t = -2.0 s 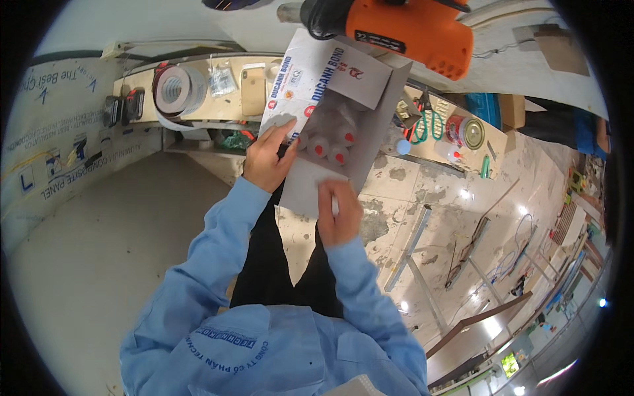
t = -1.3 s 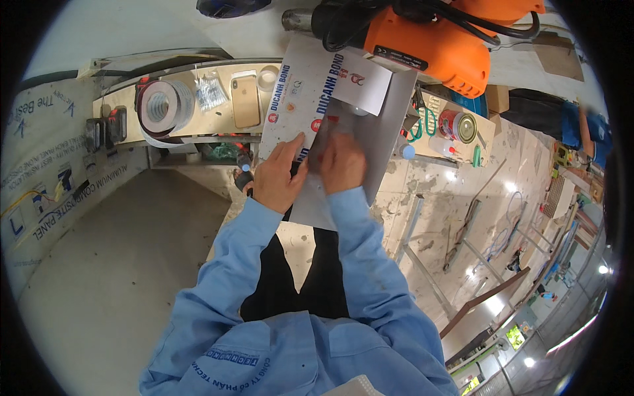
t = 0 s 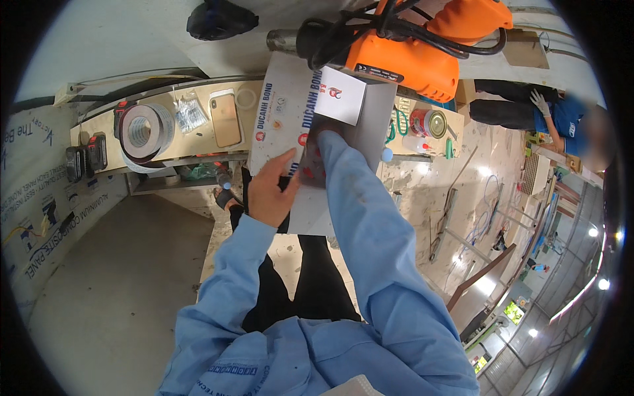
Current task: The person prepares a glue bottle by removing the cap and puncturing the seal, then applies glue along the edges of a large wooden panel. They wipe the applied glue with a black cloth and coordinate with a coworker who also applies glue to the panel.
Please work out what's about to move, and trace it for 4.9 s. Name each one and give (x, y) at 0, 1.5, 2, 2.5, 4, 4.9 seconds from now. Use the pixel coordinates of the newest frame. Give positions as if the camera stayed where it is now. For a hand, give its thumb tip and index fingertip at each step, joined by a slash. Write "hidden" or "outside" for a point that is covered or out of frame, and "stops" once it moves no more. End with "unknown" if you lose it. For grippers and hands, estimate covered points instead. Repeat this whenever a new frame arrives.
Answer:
white glue bottle with red nozzle: hidden hidden hidden hidden (419, 275) (438, 333)
left hand: (296, 174)/(293, 150) (293, 186)/(289, 160) (312, 188)/(315, 173) (299, 177)/(302, 161) (420, 293)/(425, 262) (432, 352)/(439, 323)
right hand: (315, 127)/(322, 123) (321, 214)/(322, 212) (321, 245)/(317, 240) (378, 221)/(373, 219) (451, 274)/(444, 275) (497, 320)/(473, 320)

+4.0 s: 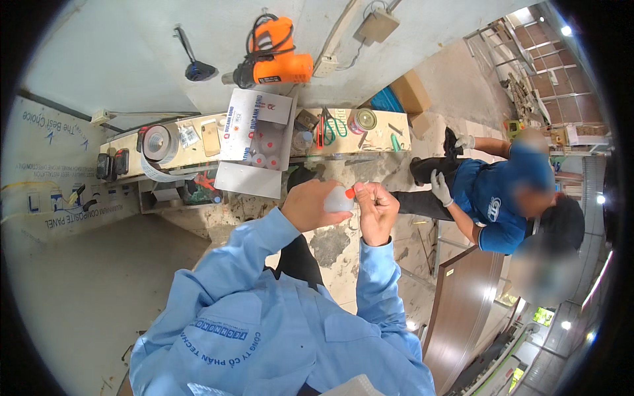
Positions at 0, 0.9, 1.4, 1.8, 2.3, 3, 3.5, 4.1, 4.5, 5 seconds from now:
white glue bottle with red nozzle: (339, 200) (339, 213) (320, 188) (338, 209) (339, 215) (335, 214) (333, 214) (349, 204) (352, 187) (334, 188)
thin clear applicator tip: hidden hidden hidden (386, 200) (368, 211) (360, 210) (356, 212) (360, 176) (348, 165) (337, 171)
left hand: (346, 217)/(340, 189) (345, 240)/(342, 210) (331, 215)/(327, 175) (345, 239)/(345, 196) (346, 247)/(346, 202) (339, 244)/(340, 206) (340, 234)/(336, 199) (359, 210)/(356, 190) (360, 190)/(354, 179) (343, 188)/(334, 182)
right hand: (357, 185)/(355, 190) (385, 180)/(375, 200) (387, 194)/(381, 194) (402, 198)/(398, 189) (373, 203)/(372, 195) (365, 205)/(363, 199) (355, 207)/(358, 211) (375, 199)/(381, 191) (388, 169)/(389, 172) (354, 151)/(351, 160)

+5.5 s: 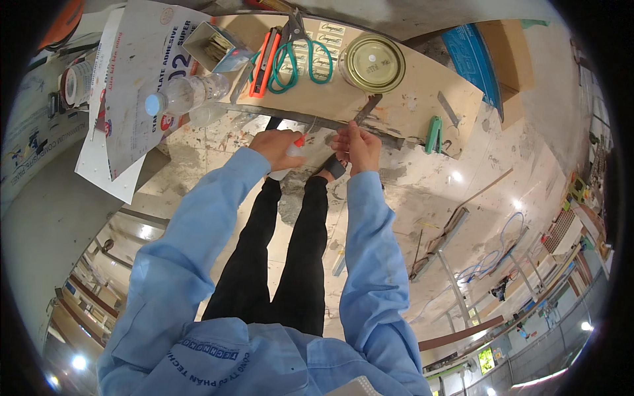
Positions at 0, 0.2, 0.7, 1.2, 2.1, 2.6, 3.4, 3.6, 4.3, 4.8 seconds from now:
white glue bottle with red nozzle: (292, 151) (292, 152) (292, 144) (292, 144) (294, 168) (296, 166) (292, 168) (292, 168) (284, 167) (273, 183)
dark metal cutter blade: (367, 109) (376, 114) (318, 116) (318, 110) (347, 104) (343, 104) (331, 114) (330, 110) (329, 111) (339, 105)
left hand: (302, 162)/(298, 142) (301, 162)/(299, 142) (294, 156)/(293, 137) (293, 156)/(292, 138) (318, 131)/(315, 137) (318, 128)/(314, 135) (317, 130)/(312, 135) (316, 132)/(314, 136) (310, 127)/(307, 130) (292, 149)/(288, 147)
right hand: (351, 119)/(339, 131) (363, 131)/(361, 144) (332, 140)/(337, 142) (329, 137)/(335, 138) (351, 122)/(343, 126) (346, 127)/(351, 133) (337, 136)/(344, 143) (337, 133)/(344, 138) (339, 137)/(340, 133) (350, 120)/(357, 114)

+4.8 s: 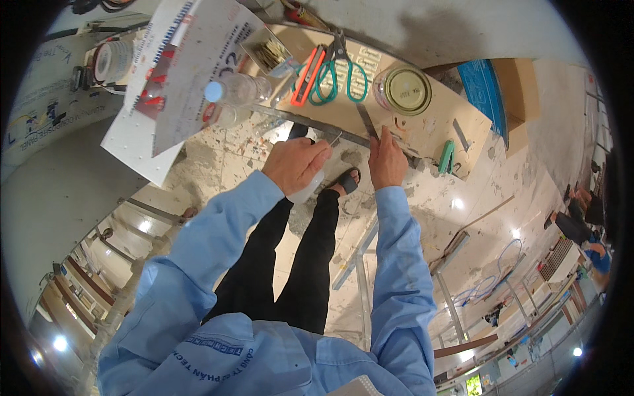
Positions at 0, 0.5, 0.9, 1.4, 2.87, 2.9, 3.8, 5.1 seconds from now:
white glue bottle with red nozzle: (306, 185) (308, 198) (350, 200) (414, 149) (425, 142) stops
grey metal cutter blade: (461, 135) (461, 135) (461, 135) (460, 132) (476, 119) (475, 119) (476, 112) (465, 101)
thin clear applicator tip: (337, 139) (330, 136) (375, 147) hidden hidden hidden hidden hidden
left hand: (328, 156)/(322, 154) (324, 152)/(324, 159) (373, 163)/(365, 171) (442, 121)/(430, 121) (443, 108)/(439, 104) (443, 108)/(439, 104) (440, 102)/(438, 99) (440, 102)/(437, 99)
right hand: (375, 138)/(381, 133) (381, 170)/(383, 165) (457, 156)/(459, 157) (450, 144)/(457, 143) (458, 133)/(458, 131) (458, 132)/(458, 131) (456, 128)/(460, 123) (441, 117)/(446, 115)

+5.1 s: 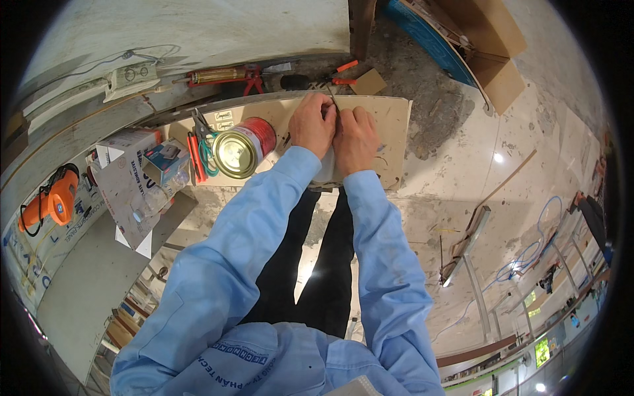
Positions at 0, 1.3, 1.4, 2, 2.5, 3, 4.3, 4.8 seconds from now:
white glue bottle with red nozzle: (325, 166) (332, 184) (364, 203) (564, 251) hidden hidden hidden hidden
black cloth: hidden hidden (300, 184) (422, 138) hidden hidden hidden hidden
grey metal cutter blade: (335, 104) (377, 140) (377, 140) hidden hidden hidden hidden hidden
left hand: (332, 107)/(328, 106) (280, 149)/(276, 130) (291, 164)/(288, 154) (458, 123)/(472, 128) unknown
right hand: (339, 124)/(342, 121) (319, 199)/(351, 175) (344, 214)/(384, 193) (559, 260)/(566, 241) unknown

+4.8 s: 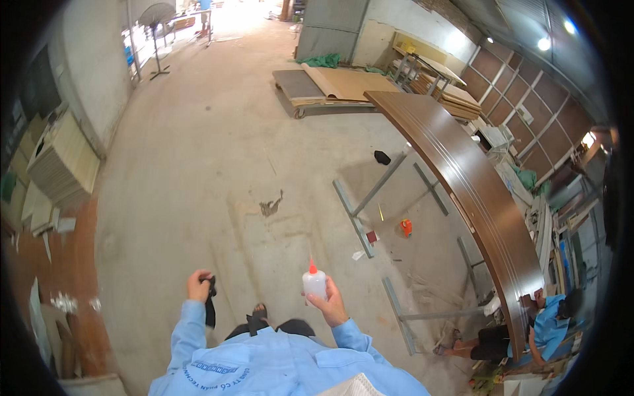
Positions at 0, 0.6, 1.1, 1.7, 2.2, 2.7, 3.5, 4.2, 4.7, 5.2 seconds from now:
white glue bottle with red nozzle: (314, 285) (362, 145) (370, 124) (369, 109) (365, 107) (365, 106) (365, 107) (365, 104) (367, 100) (368, 99)
black cloth: (210, 300) (347, 89) (410, 89) (400, 119) stops
thin clear applicator tip: (311, 256) (372, 132) (386, 124) (382, 108) (374, 107) (371, 105) (371, 107) (369, 104) stops
left hand: (205, 282)/(208, 274) (363, 85)/(371, 85) (448, 66)/(453, 66) (370, 105)/(370, 111) (370, 107)/(371, 113) stops
right hand: (307, 295)/(313, 277) (358, 143)/(363, 144) (368, 118)/(375, 131) (364, 105)/(372, 111) (360, 104)/(369, 110) (361, 104)/(370, 109) (362, 104)/(370, 110) (362, 100)/(369, 107) (364, 97)/(371, 103) (365, 97)/(373, 101)

